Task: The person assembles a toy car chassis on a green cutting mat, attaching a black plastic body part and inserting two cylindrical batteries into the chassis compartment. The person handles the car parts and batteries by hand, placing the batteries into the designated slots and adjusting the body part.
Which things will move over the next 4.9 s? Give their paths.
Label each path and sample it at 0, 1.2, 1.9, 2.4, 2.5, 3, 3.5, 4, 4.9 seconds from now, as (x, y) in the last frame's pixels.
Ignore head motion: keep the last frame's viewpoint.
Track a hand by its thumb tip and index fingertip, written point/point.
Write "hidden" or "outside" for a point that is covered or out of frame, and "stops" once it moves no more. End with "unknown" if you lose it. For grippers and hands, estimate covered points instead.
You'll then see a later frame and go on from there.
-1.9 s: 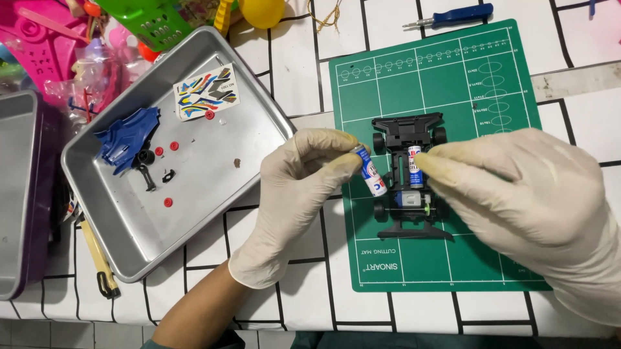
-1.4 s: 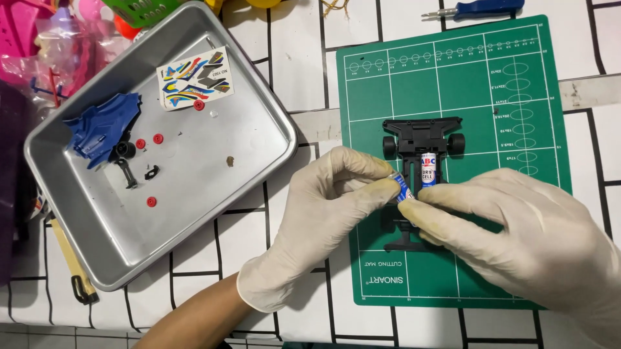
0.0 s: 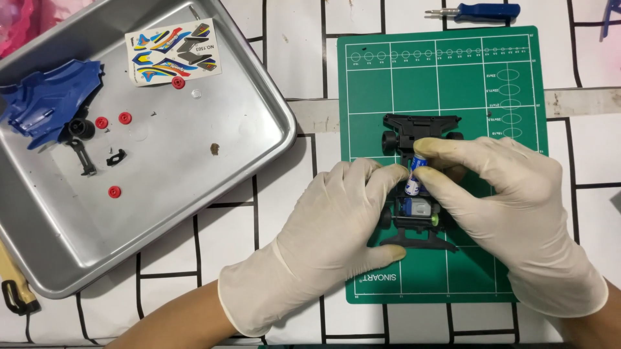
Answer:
black toy car chassis: (419, 182) (419, 182) (419, 182) (420, 190) (420, 191) (434, 204) (425, 205) (426, 213) (427, 213)
blue and white AA battery: hidden hidden hidden (427, 179) (427, 179) (442, 202) (433, 205) (435, 214) (435, 214)
blue and white AA battery: (415, 176) (411, 179) (411, 181) (412, 180) (412, 180) (429, 203) (420, 208) (422, 217) (422, 216)
left hand: (400, 257)/(401, 172) (407, 256)/(399, 156) (404, 259)/(395, 160) (421, 227)/(387, 149) (417, 216)/(388, 148) (440, 223)/(393, 121) (449, 233)/(422, 170) (451, 239)/(436, 201) (450, 239)/(436, 205)
right hand: (419, 167)/(424, 146) (421, 172)/(411, 151) (418, 169)/(416, 156) (413, 175)/(453, 93) (418, 179)/(445, 97) (425, 199)/(476, 107) (460, 198)/(501, 87) (456, 182)/(448, 140) (454, 182)/(437, 150)

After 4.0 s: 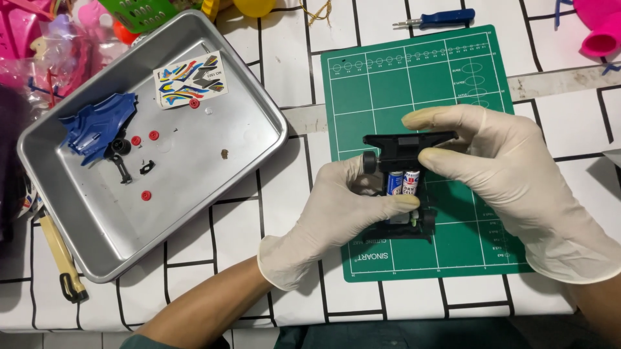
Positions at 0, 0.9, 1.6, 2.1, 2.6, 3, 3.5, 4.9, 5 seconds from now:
left hand: (418, 203)/(408, 177) (417, 204)/(408, 179) (413, 204)/(406, 179) (410, 199)/(405, 169) (410, 197)/(395, 182) (413, 199)/(399, 182) (411, 202)/(402, 175) (408, 194)/(398, 189) (409, 195)/(402, 186)
right hand: (420, 156)/(410, 122) (418, 156)/(403, 132) (423, 154)/(407, 125) (413, 157)/(403, 124) (411, 157)/(402, 125) (410, 158)/(401, 126) (406, 165)/(400, 127) stops

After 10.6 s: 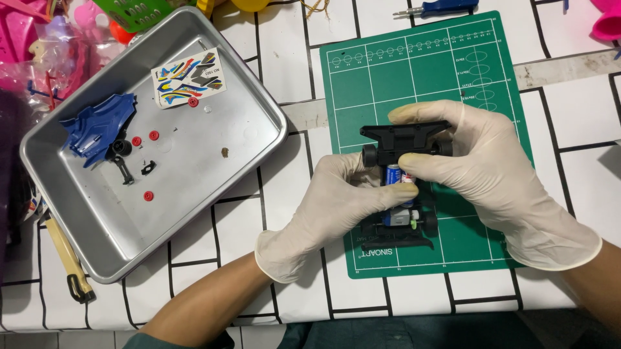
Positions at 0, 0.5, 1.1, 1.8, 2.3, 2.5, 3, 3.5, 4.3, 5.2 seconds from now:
black toy car chassis: (400, 185) (400, 185) (401, 184) (399, 183) (398, 184) (399, 185) (400, 184) (400, 183) (386, 169) (388, 168)
blue and white AA battery: (408, 182) (408, 182) (409, 181) (406, 178) (406, 180) (407, 181) (408, 180) (409, 178) (392, 161) (396, 162)
blue and white AA battery: (393, 182) (393, 182) (393, 182) (390, 179) (391, 181) (392, 182) (393, 181) (392, 180) (376, 163) (382, 160)
left hand: (414, 188)/(412, 177) (414, 189)/(412, 176) (415, 188)/(410, 174) (411, 187)/(408, 170) (413, 187)/(409, 176) (414, 187)/(409, 176) (414, 187)/(411, 173) (413, 188)/(410, 171) (379, 154)/(379, 168) (384, 167)/(392, 158)
right hand: (399, 163)/(395, 119) (399, 162)/(395, 118) (409, 158)/(397, 112) (406, 155)/(398, 108) (398, 161)/(393, 116) (398, 161)/(392, 119) (398, 161)/(391, 118) (405, 158)/(392, 108) (436, 132)/(439, 80) (397, 170)/(392, 141)

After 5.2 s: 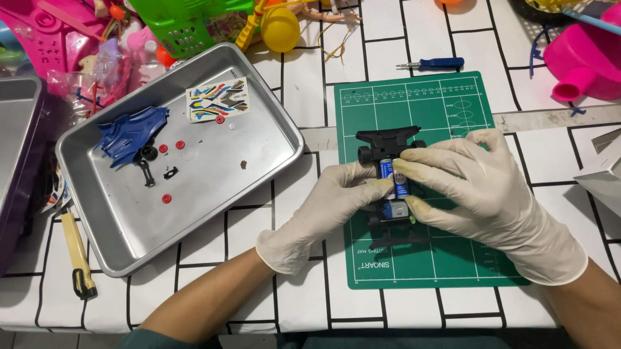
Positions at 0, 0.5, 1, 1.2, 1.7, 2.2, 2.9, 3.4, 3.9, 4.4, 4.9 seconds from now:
black toy car chassis: (392, 186) (392, 184) (391, 179) (393, 179) (396, 181) (401, 192) (404, 202) (407, 202) (407, 194) (400, 199) (400, 202)
blue and white AA battery: (401, 179) (400, 168) (402, 163) (415, 165) (437, 174) (457, 203) hidden hidden hidden (520, 152) (511, 162)
blue and white AA battery: (387, 179) (387, 175) (386, 172) (387, 171) (389, 175) (395, 184) (397, 192) (405, 193) (478, 146) (497, 123) (501, 140)
left hand: (390, 184)/(395, 180) (386, 176)/(391, 179) (386, 174)/(391, 172) (385, 175)/(390, 170) (380, 187)/(395, 176) (386, 191)/(403, 186) (389, 194)/(394, 206) (389, 196)/(408, 194) (394, 202)/(405, 148) (391, 206)/(392, 156) (390, 192)/(372, 180)
right hand: (400, 187)/(398, 161) (412, 184)/(392, 175) (411, 183)/(406, 174) (432, 169)/(414, 150) (452, 171)/(419, 158) (417, 180)/(395, 171) (420, 176)/(389, 183) (426, 166)/(399, 180) (476, 141)/(474, 136) (503, 114)/(474, 90) (517, 106)/(477, 137)

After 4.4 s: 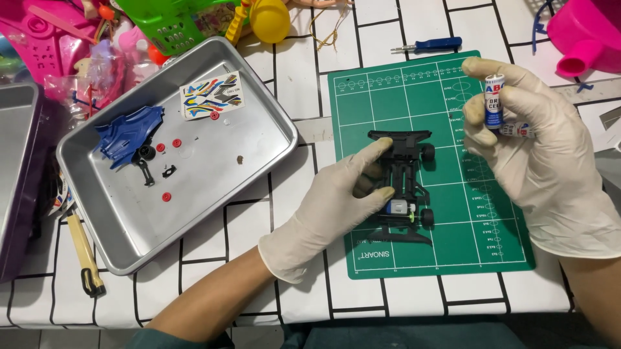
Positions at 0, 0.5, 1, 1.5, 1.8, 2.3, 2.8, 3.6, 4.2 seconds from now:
black toy car chassis: (401, 186) (400, 189) (390, 179) (396, 173) (397, 178) (402, 190) stops
blue and white AA battery: (516, 130) (507, 142) hidden hidden hidden hidden (222, 145) stops
blue and white AA battery: (494, 102) (499, 119) (379, 109) (223, 132) (241, 146) (259, 144) (213, 123) stops
narrow black plastic clip: (146, 173) (146, 173) (146, 173) (146, 173) (146, 173) (146, 173) (153, 183) (402, 171) (398, 165)
left hand: (389, 194)/(389, 142) (388, 179)/(368, 168) (390, 236)/(361, 232) (400, 233)/(374, 234) (394, 234)/(368, 236) (348, 227)/(314, 220) (153, 194)/(146, 179) (390, 171)/(397, 157) (387, 172)/(389, 159)
right hand: (500, 92)/(470, 68) (514, 82)/(474, 118) (354, 88)/(351, 114) (224, 146)/(222, 142) (245, 152)/(237, 153) (264, 151)/(253, 147) (384, 139)/(343, 110) (451, 186)/(449, 160) (419, 177)/(415, 167)

